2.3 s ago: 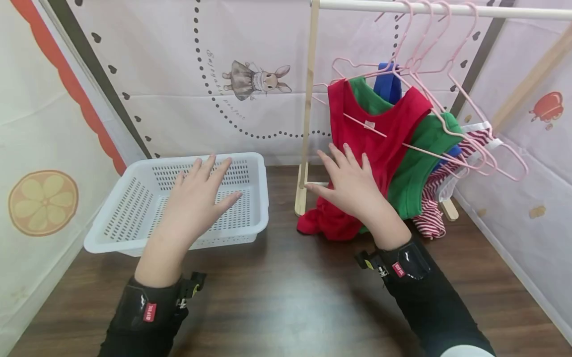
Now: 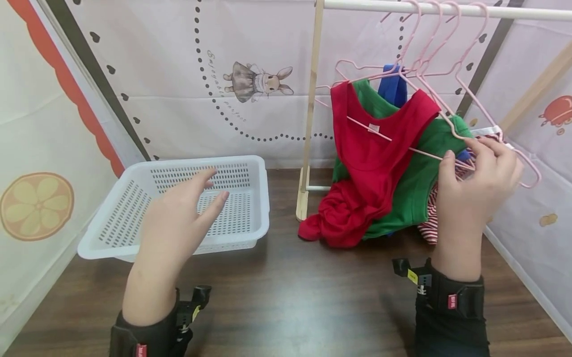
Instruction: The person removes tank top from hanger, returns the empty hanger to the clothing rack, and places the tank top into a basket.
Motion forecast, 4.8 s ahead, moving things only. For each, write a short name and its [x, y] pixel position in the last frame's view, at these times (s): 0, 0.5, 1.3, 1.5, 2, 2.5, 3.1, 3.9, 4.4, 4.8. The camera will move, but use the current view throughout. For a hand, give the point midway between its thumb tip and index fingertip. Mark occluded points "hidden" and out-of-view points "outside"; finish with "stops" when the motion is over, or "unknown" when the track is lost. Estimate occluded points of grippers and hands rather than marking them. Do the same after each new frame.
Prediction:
red tank top: [369, 164] [369, 164] [367, 162] [370, 162] [368, 161] [376, 155] [390, 155] [399, 162] [400, 164] [375, 168]
pink wire hanger: [399, 72] [399, 72] [395, 73] [395, 74] [393, 70] [428, 44] [469, 33] [487, 30] [488, 26] [426, 44]
left hand: [211, 182] [231, 198] [232, 201] [231, 201] [231, 200] [231, 201] [233, 202] [227, 195] [205, 179] [203, 177]
right hand: [446, 142] [452, 144] [450, 148] [440, 156] [426, 155] [454, 150] [488, 150] [510, 155] [521, 158] [477, 157]

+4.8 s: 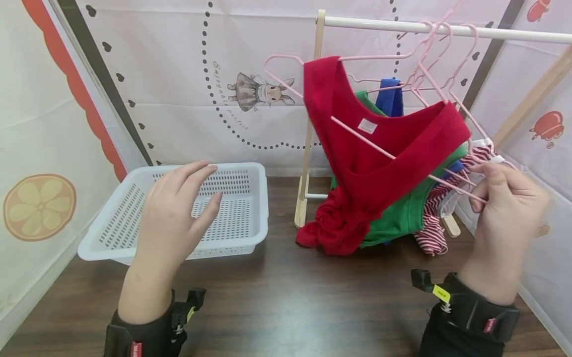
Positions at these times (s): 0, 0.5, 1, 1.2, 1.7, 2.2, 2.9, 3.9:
red tank top: [371, 174] [346, 183] [335, 201] [331, 211] [328, 215] [326, 212] [322, 217] [323, 220]
pink wire hanger: [419, 60] [358, 79] [318, 110] [308, 127] [291, 144] [285, 142] [294, 153] [301, 152]
left hand: [206, 179] [199, 174] [213, 175] [221, 181] [226, 190] [214, 187] [214, 186] [225, 178]
right hand: [468, 165] [427, 167] [403, 175] [397, 180] [393, 189] [385, 190] [355, 184] [330, 179]

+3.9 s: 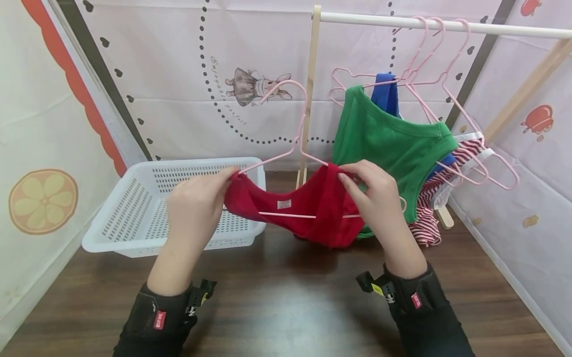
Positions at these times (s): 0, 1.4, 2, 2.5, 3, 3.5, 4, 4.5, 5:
red tank top: [319, 212] [316, 209] [319, 205] [321, 205] [322, 209] [332, 202] [330, 204] stops
pink wire hanger: [298, 147] [327, 157] [351, 162] [368, 159] [367, 142] [365, 126] [349, 137] [327, 149] [313, 144]
left hand: [223, 172] [225, 182] [220, 181] [212, 179] [238, 184] [255, 194] [244, 172] [246, 178] [218, 168]
right hand: [326, 174] [329, 172] [347, 180] [361, 177] [359, 163] [357, 148] [346, 155] [330, 162] [329, 167]

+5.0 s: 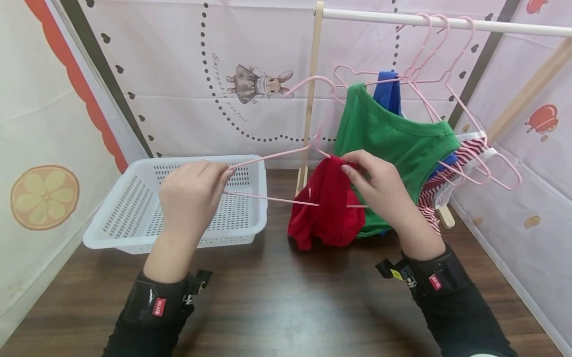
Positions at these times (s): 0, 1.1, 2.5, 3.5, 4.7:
red tank top: [329, 206] [330, 208] [327, 221] stops
pink wire hanger: [314, 143] [269, 132] [246, 131] [285, 152] [349, 129]
left hand: [219, 166] [187, 176] [167, 176] [200, 185] [195, 183]
right hand: [330, 166] [348, 168] [349, 180] [343, 202] [400, 191]

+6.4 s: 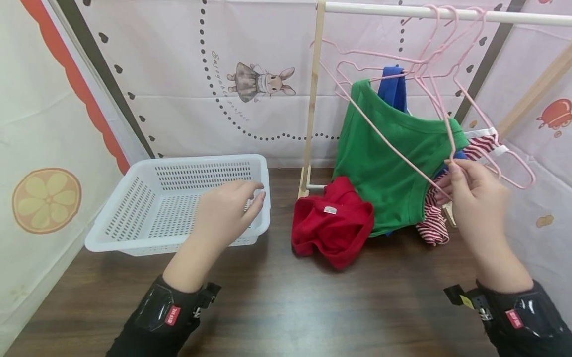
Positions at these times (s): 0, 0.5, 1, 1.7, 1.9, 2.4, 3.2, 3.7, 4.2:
pink wire hanger: [428, 65] [384, 60] [364, 68] stops
left hand: [251, 189] [254, 193] [249, 193] [250, 196] [255, 198] [284, 211] [319, 246] [319, 228] [320, 226]
right hand: [432, 163] [400, 146] [391, 143] [393, 142] [388, 146] [376, 162] [343, 205] [346, 211] [348, 211]

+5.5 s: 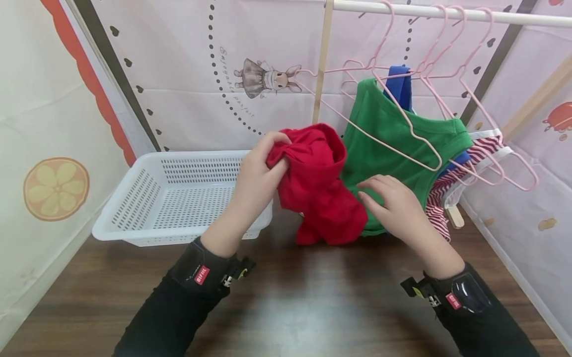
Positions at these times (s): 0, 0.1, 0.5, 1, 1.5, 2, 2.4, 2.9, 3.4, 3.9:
red tank top: [320, 183] [317, 179] [315, 195] [319, 208] [315, 211] [315, 213] [317, 226] [324, 216] [317, 198] [271, 180]
left hand: [280, 150] [279, 144] [294, 165] [305, 199] [306, 220] [302, 226] [303, 233] [302, 216] [292, 198] [241, 178]
right hand: [346, 192] [345, 192] [344, 192] [336, 204] [331, 211] [330, 212] [334, 209] [341, 195] [340, 179] [337, 183]

